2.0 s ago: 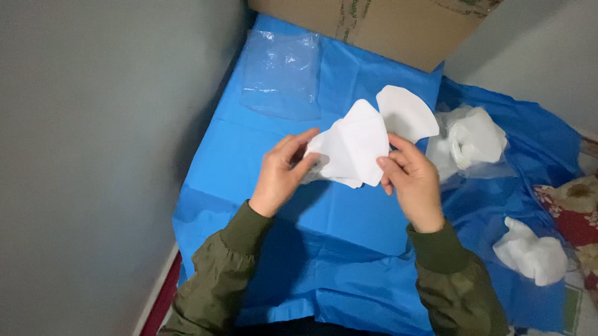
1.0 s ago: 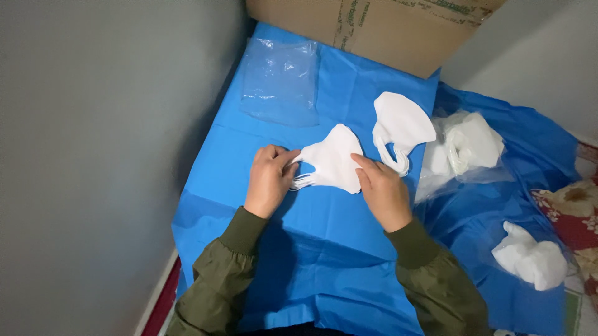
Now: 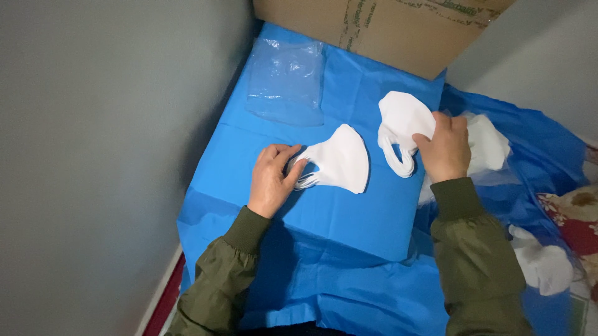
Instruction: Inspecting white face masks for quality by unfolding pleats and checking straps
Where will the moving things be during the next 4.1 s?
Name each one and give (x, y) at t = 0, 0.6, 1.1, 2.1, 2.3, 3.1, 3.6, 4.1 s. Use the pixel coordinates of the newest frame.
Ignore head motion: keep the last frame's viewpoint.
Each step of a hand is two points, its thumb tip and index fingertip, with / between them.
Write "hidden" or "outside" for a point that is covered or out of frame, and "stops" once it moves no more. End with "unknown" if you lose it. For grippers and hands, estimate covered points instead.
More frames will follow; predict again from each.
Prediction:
white face mask: (406, 118) (387, 137) (349, 153) (339, 156) stops
white face mask: hidden (410, 117) (410, 117) (410, 117) (410, 117) (403, 117) (404, 119) (362, 161)
left hand: (305, 161)/(299, 149) (317, 167)/(299, 127) (305, 156)/(309, 142) (306, 163)/(302, 145) (305, 160)/(300, 145) (304, 158)/(300, 145) (303, 159)/(300, 146) (333, 180)/(313, 130)
right hand: (416, 135)/(436, 117) (416, 147)/(416, 141) (371, 171)/(379, 145) (388, 157)/(388, 143) (416, 135)/(428, 115) (415, 137)/(431, 128) (417, 136)/(427, 136) (381, 171)/(395, 170)

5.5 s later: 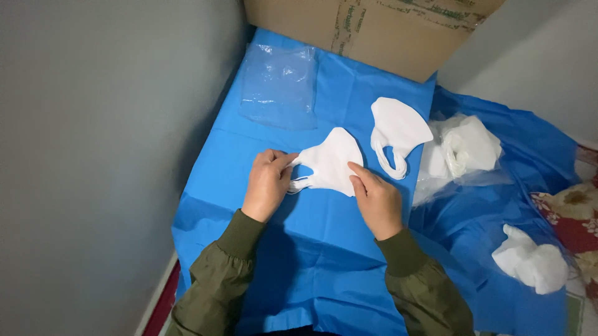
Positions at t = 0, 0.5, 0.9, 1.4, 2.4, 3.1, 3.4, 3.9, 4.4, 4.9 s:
white face mask: (400, 125) (400, 125) (400, 125) (397, 120) (348, 154) (336, 159) stops
left hand: (288, 169)/(296, 158) (296, 166)/(293, 152) (295, 165)/(293, 152) (294, 167)/(293, 153) (305, 165)/(306, 145) (294, 167)/(296, 150) (293, 170)/(295, 155) (298, 165)/(291, 148) stops
right hand: (353, 179)/(350, 164) (409, 138)/(424, 118) (407, 134)/(427, 117) (408, 137)/(426, 122) (372, 171)/(380, 142) (362, 174)/(364, 150) (360, 174)/(358, 155) (388, 152)/(392, 136) (406, 133)/(425, 120) (411, 132)/(419, 128)

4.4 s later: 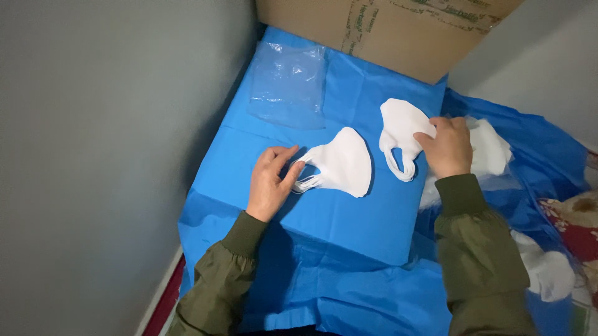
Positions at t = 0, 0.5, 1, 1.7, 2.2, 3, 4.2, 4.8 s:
white face mask: (406, 124) (406, 125) (409, 122) (365, 158) (353, 158) (346, 159) stops
left hand: (303, 165)/(298, 149) (303, 164)/(299, 150) (303, 166)/(300, 151) (324, 167)/(326, 150) (307, 162)/(311, 150) (303, 163)/(304, 149) stops
right hand: (415, 135)/(434, 122) (419, 134)/(428, 131) (424, 135)/(432, 136) (386, 165)/(383, 150) (376, 167)/(375, 149) (368, 167)/(368, 152) (420, 132)/(440, 117) (422, 131)/(437, 119)

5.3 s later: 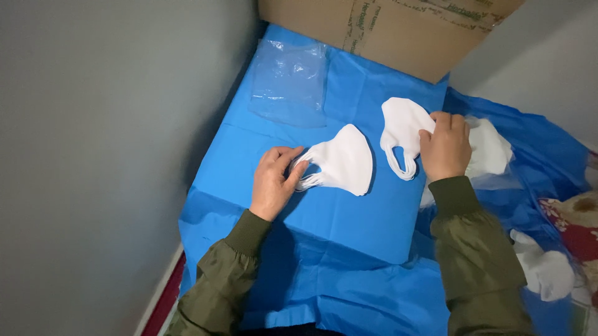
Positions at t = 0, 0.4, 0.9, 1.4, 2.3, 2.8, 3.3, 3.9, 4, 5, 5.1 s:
white face mask: (406, 123) (412, 120) (376, 144) (350, 156) (345, 160) (345, 160) (345, 160) (345, 160) hidden hidden hidden
white face mask: hidden hidden (415, 124) (415, 124) (415, 124) (415, 124) (407, 122) (392, 139) (372, 153) (344, 158) (344, 158)
left hand: (305, 162)/(301, 149) (305, 164)/(301, 150) (342, 181)/(322, 126) (306, 160)/(308, 145) (305, 162)/(299, 143) (302, 159)/(298, 142) (302, 160)/(299, 145) (305, 162)/(299, 137) (331, 176)/(313, 126) (301, 167)/(304, 151) (300, 167)/(303, 150)
right hand: (424, 131)/(435, 118) (441, 122)/(441, 125) (410, 160)/(408, 149) (373, 171)/(377, 149) (397, 155)/(395, 141) (415, 135)/(439, 115) (421, 134)/(434, 117) (425, 153)/(427, 146) (408, 162)/(408, 156) (369, 171)/(365, 151) (368, 171)/(364, 151)

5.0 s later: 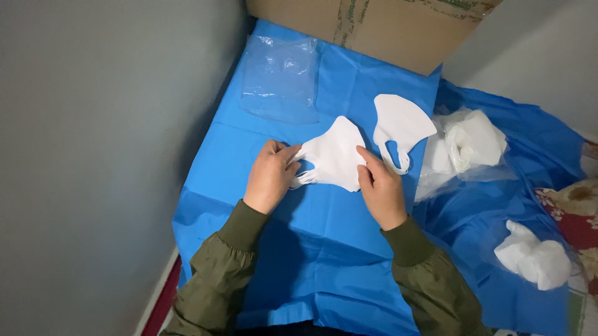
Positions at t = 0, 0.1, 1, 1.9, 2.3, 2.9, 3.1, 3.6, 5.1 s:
white face mask: (403, 120) (403, 120) (403, 120) (403, 120) (397, 117) (387, 124) (358, 137) (344, 149) (338, 154)
left hand: (295, 164)/(297, 148) (294, 164)/(296, 148) (304, 157)/(293, 141) (304, 159)/(294, 142) (304, 159)/(293, 142) (305, 155)/(294, 127) (334, 168)/(320, 117) (300, 153)/(303, 138) (299, 154)/(291, 137)
right hand: (363, 167)/(358, 147) (362, 166)/(358, 147) (391, 144)/(393, 126) (409, 127)/(430, 107) (415, 125)/(423, 108) (420, 133)/(423, 124) (394, 150)/(395, 133) (372, 164)/(372, 141) (407, 130)/(425, 108)

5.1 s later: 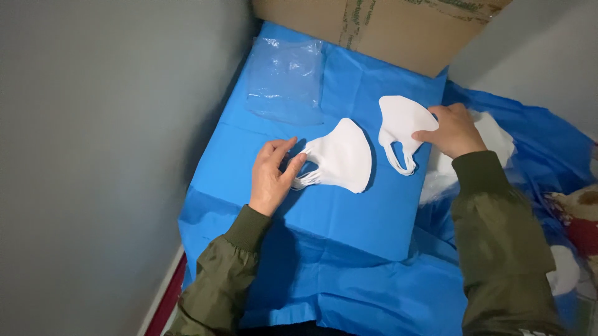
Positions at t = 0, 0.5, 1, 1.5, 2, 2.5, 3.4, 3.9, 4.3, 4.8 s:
white face mask: (406, 119) (404, 121) (395, 134) (357, 146) (346, 153) stops
white face mask: hidden hidden hidden (407, 121) (407, 121) (407, 121) (407, 121) (402, 119) (406, 117) (362, 136)
left hand: (304, 157)/(296, 140) (303, 157)/(296, 141) (312, 162)/(300, 129) (309, 148)/(311, 129) (302, 156)/(305, 139) (300, 164)/(303, 149) (306, 159)/(299, 142) (306, 159)/(299, 144) (307, 159)/(298, 143) (334, 154)/(329, 120)
right hand: (412, 134)/(432, 112) (422, 126)/(432, 116) (429, 147)/(430, 135) (386, 162)/(396, 133) (372, 167)/(372, 144) (367, 169)/(361, 150) (415, 128)/(433, 100) (418, 129)/(428, 104) (433, 112)/(436, 112) (398, 146)/(401, 127)

